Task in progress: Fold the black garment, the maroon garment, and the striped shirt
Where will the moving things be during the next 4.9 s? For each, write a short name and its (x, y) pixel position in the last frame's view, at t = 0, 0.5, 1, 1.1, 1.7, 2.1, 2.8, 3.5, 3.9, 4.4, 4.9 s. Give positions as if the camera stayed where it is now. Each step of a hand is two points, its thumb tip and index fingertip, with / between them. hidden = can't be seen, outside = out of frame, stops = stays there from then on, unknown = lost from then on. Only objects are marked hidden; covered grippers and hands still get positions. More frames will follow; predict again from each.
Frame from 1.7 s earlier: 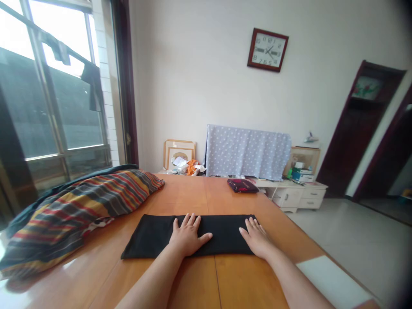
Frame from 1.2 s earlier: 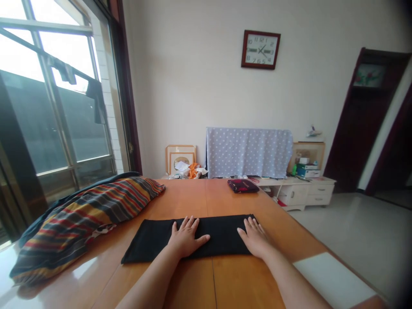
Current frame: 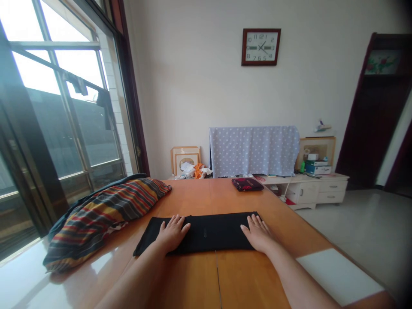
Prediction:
black garment: (202, 233) (202, 233) (203, 233) (202, 233) (201, 234) (200, 234) (186, 234) (183, 236) stops
left hand: (190, 224)/(185, 218) (190, 227)/(184, 218) (184, 222)/(180, 214) (183, 222)/(179, 214) (171, 215)/(170, 213) (171, 215)/(170, 214) (166, 213)/(167, 214) (167, 214)/(169, 215) (169, 215)/(170, 217) (171, 215)/(173, 217) (175, 217)/(176, 220)
right hand: (242, 226)/(249, 216) (242, 226)/(249, 217) (259, 215)/(261, 220) (259, 219)/(264, 225) (256, 227)/(258, 227) (255, 224)/(256, 224) (219, 216)/(220, 212) (202, 231)/(201, 227) (195, 228)/(198, 221) (200, 220)/(199, 212) (189, 234)/(192, 222)

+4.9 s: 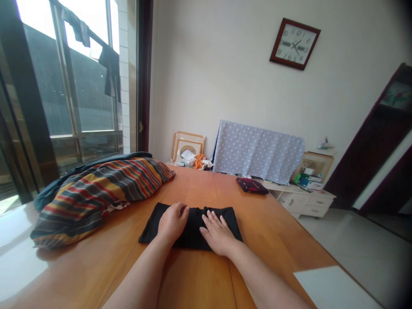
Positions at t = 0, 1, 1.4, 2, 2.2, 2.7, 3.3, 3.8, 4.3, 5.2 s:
left hand: (189, 208)/(188, 211) (224, 222)/(222, 213) (224, 224)/(218, 213) unknown
right hand: (202, 228)/(203, 216) (232, 219)/(229, 209) (240, 217)/(236, 209) (256, 259)/(251, 262) (252, 265)/(243, 253) (245, 260)/(240, 248) (241, 262)/(242, 251) (243, 263)/(246, 251) (258, 254)/(251, 240) (244, 243)/(246, 240)

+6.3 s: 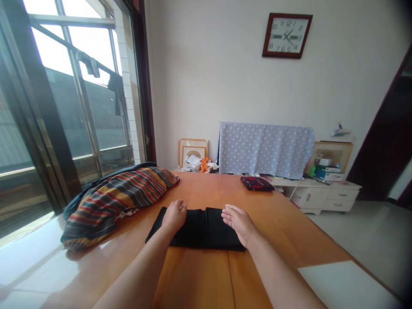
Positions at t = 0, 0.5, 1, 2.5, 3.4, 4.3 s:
black garment: (198, 227) (196, 228) (202, 228) (222, 225) stops
left hand: (186, 204)/(184, 203) (167, 221)/(158, 220) (175, 213)/(174, 211) (209, 207)/(207, 210) (222, 224)/(221, 213) unknown
right hand: (227, 208)/(225, 206) (209, 214)/(208, 211) (231, 204)/(226, 205) (236, 220)/(233, 211) (241, 214)/(240, 210) (243, 209)/(242, 213)

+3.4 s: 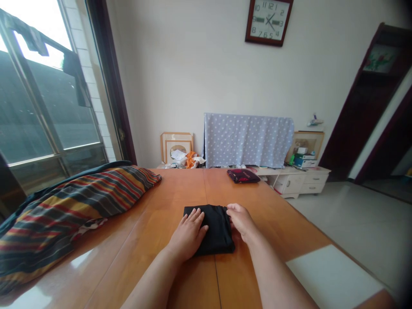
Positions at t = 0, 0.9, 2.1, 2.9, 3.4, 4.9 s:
black garment: (210, 229) (209, 229) (205, 230) (209, 230) (209, 230) (201, 232)
right hand: (228, 212)/(226, 208) (230, 207)/(229, 211) (227, 213)/(229, 217) (219, 214)/(221, 215) (224, 216)/(224, 212) (209, 229)/(203, 224)

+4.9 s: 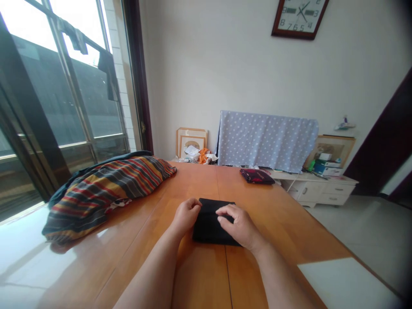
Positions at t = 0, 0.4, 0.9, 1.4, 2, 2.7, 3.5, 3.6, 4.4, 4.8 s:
black garment: (214, 221) (214, 219) (219, 220) (218, 220) (220, 224) (219, 221) (178, 209) stops
left hand: (198, 209)/(202, 207) (199, 210)/(200, 208) (207, 235)/(201, 213) (196, 240)/(200, 219) (199, 227)/(203, 226) (256, 245)/(249, 221) (209, 220)/(207, 208) (212, 213)/(208, 199) (214, 215)/(210, 205) (214, 217)/(209, 205)
right hand: (223, 219)/(217, 214) (217, 229)/(212, 230) (218, 224)/(215, 226) (218, 239)/(214, 233) (224, 219)/(221, 223) (255, 195)/(251, 196) (251, 198)/(248, 200) (249, 199)/(246, 199) (243, 183)/(246, 176) (246, 177)/(249, 174)

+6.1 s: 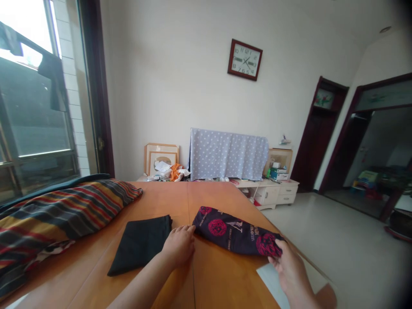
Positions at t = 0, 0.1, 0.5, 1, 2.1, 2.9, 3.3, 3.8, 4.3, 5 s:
maroon patterned garment: (237, 233) (239, 234) (239, 238) (227, 253) (206, 250) (210, 252) stops
left hand: (192, 242)/(196, 228) (195, 239)/(202, 221) (198, 235)/(204, 231) (221, 250)/(221, 249) (237, 256)/(234, 235) (203, 240)/(209, 234) (200, 245)/(205, 239) (175, 247)/(172, 251) (177, 252)/(167, 260) (182, 253)/(170, 267)
right hand: (275, 241)/(276, 240) (274, 240)/(275, 240) (272, 246)/(273, 244) (267, 250)/(266, 252) (241, 258)/(235, 241) (232, 248)/(226, 241) (236, 242)/(232, 231) (226, 246)/(227, 238) (238, 237)/(232, 225) (228, 236)/(223, 225)

